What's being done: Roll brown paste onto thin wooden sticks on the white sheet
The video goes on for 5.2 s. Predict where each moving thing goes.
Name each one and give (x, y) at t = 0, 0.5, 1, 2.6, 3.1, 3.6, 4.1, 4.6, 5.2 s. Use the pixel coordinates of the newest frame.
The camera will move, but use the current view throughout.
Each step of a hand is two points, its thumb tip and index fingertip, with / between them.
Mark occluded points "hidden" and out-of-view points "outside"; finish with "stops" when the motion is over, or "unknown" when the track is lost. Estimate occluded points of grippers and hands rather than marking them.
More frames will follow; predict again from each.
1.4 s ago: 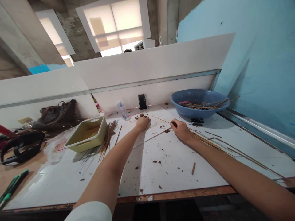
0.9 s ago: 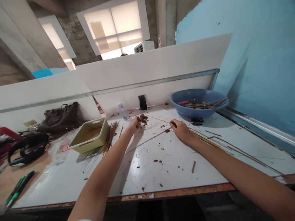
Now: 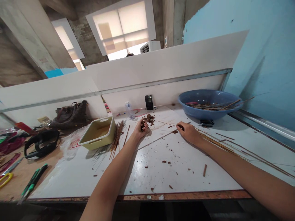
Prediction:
thin wooden stick: (167, 123) (167, 125) (163, 133) (158, 140) stops
lump of brown paste: (143, 124) (144, 125) (144, 126) hidden hidden (143, 117) (144, 119) (143, 119) (135, 117)
left hand: (145, 119)/(143, 122) (143, 116)/(142, 123) (144, 118)/(144, 120) (146, 107)/(152, 107) (141, 108)/(142, 103) (141, 110)/(148, 106) unknown
right hand: (177, 127)/(176, 129) (177, 128)/(176, 129) (173, 133)/(171, 134) unknown

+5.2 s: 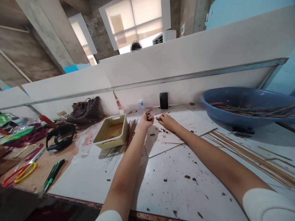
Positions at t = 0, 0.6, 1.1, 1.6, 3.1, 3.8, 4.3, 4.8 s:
lump of brown paste: (149, 116) (157, 118) (157, 119) (153, 119) (146, 121) stops
left hand: (148, 112)/(147, 112) (155, 115)/(155, 114) (160, 110)/(161, 110) (150, 113)/(150, 115) (142, 116)/(143, 119) stops
right hand: (158, 122)/(159, 119) (160, 105)/(158, 107) (156, 110)/(153, 103) (157, 109)/(152, 105) unknown

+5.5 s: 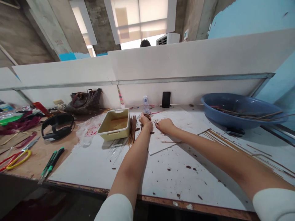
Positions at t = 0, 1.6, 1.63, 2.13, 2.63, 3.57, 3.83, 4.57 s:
lump of brown paste: (147, 117) (160, 115) (160, 115) (161, 117) (160, 116) (160, 112) (162, 109) (159, 116)
left hand: (143, 112)/(145, 116) (162, 112)/(162, 111) (162, 112)/(161, 111) (161, 110)/(163, 111) (161, 110)/(158, 112) unknown
right hand: (155, 124)/(160, 127) (158, 115)/(162, 117) (158, 115)/(162, 116) (162, 104)/(163, 109) (166, 103)/(164, 110) (160, 106)/(155, 106) (162, 107)/(158, 106) (166, 106)/(170, 111)

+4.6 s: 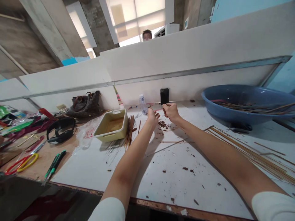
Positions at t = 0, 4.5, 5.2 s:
left hand: (152, 108)/(153, 109) (159, 110)/(160, 108) (159, 110)/(159, 109)
right hand: (161, 104)/(165, 110) (161, 112)/(159, 112) (158, 112)/(160, 114)

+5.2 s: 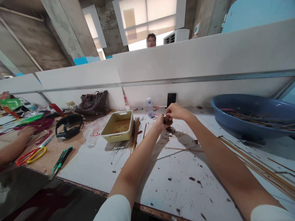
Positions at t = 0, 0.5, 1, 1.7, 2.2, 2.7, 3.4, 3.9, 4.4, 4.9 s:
lump of brown paste: (168, 120) (167, 119) (165, 119) (164, 119) (162, 114) (161, 116) (161, 116) (157, 116) (155, 115) (157, 117)
left hand: (167, 115)/(167, 113) (166, 115)/(167, 113) (162, 112)/(163, 113) (160, 113)/(163, 112) (158, 107)/(162, 105) (158, 108)/(162, 109) (158, 110)/(159, 111) (154, 110)/(155, 110) (152, 110)/(152, 110) (153, 110)/(154, 113)
right hand: (166, 116)/(167, 118) (162, 113)/(167, 117) (168, 108)/(164, 107) (164, 104)/(163, 108) (158, 112)/(157, 113) (165, 101)/(169, 113) (162, 106)/(161, 98) (160, 111)/(160, 94) (169, 102)/(165, 91) (167, 102)/(162, 99)

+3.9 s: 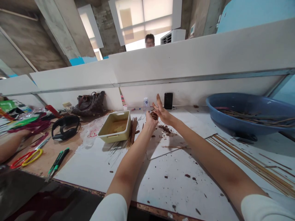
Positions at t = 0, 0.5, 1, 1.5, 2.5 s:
left hand: (151, 110)/(151, 110) (149, 110)/(149, 110) (150, 110)/(150, 113) (154, 108)/(159, 106) (153, 106)/(156, 105)
right hand: (156, 111)/(156, 94) (164, 101)/(161, 91) (162, 101)/(158, 99) (154, 108)/(153, 109) (154, 107)/(151, 106)

